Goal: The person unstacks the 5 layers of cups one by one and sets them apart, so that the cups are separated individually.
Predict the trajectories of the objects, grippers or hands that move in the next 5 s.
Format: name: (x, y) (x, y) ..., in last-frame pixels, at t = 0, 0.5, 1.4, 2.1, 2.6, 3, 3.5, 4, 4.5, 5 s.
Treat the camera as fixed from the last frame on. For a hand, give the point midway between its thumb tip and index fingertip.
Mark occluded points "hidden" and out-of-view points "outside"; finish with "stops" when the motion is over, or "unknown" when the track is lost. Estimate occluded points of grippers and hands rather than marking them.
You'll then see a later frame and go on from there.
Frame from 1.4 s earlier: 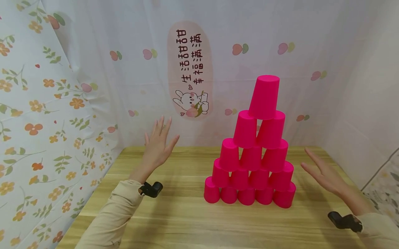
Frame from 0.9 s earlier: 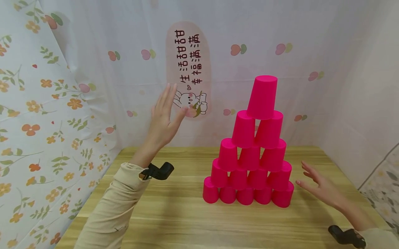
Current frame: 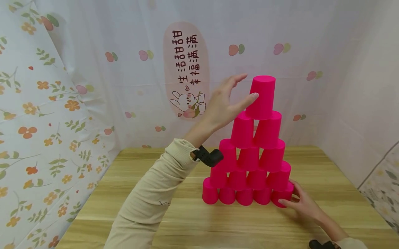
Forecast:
pink plastic cup: (261, 98) (261, 98) (251, 92) (173, 92) (138, 123) (136, 149) (141, 167) stops
left hand: (254, 85) (263, 87) (254, 84) (175, 86) (138, 119) (137, 146) (141, 166) (139, 162) (153, 129) (212, 119)

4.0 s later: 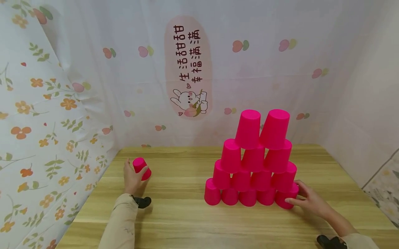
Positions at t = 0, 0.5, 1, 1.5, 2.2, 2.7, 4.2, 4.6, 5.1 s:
pink plastic cup: (248, 129) (248, 129) (248, 129) (248, 129) (244, 124) (193, 116) (156, 168) (156, 168) (160, 166)
left hand: (139, 163) (154, 128) (216, 119) (254, 120) (247, 117) (194, 109) (156, 165) (155, 166) (158, 151)

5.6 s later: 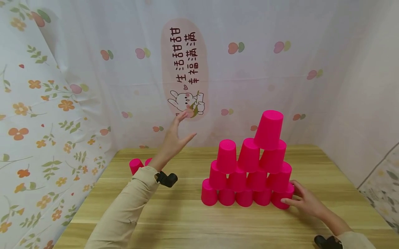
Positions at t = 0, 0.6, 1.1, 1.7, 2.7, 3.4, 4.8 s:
pink plastic cup: (269, 129) (269, 129) (271, 130) (243, 113) (173, 161) (169, 168) (169, 166)
left hand: (194, 122) (260, 116) (275, 126) (244, 109) (174, 158) (170, 167) (207, 132)

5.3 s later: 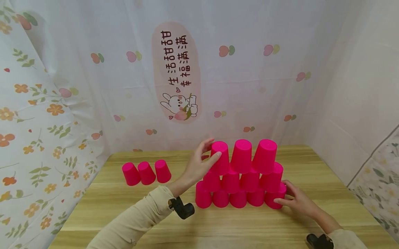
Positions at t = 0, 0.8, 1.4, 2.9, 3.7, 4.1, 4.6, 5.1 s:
pink plastic cup: (220, 158) (217, 154) (187, 145) (176, 169) stops
left hand: (219, 148) (218, 151) (187, 143) (176, 168) (181, 144) (212, 137) (244, 150) (244, 155)

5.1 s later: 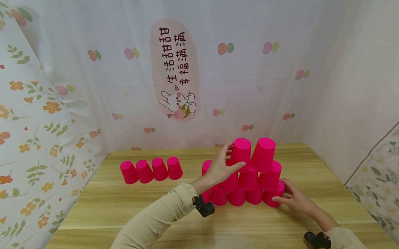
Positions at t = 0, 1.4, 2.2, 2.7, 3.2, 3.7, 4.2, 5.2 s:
pink plastic cup: (240, 154) (141, 159) (122, 188) (121, 187) stops
left hand: (243, 153) (140, 158) (120, 186) (120, 188) (118, 190) (121, 169) (166, 141) (266, 147)

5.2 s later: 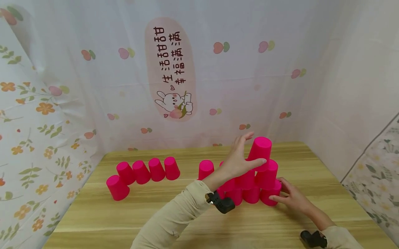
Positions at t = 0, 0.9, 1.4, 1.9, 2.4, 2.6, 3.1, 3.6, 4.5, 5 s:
pink plastic cup: (259, 154) (255, 148) (212, 139) (156, 154) (130, 175) (132, 181) (133, 186) stops
left hand: (262, 146) (259, 144) (215, 135) (157, 152) (133, 173) (132, 179) (132, 185) (134, 173) (191, 160) (211, 167)

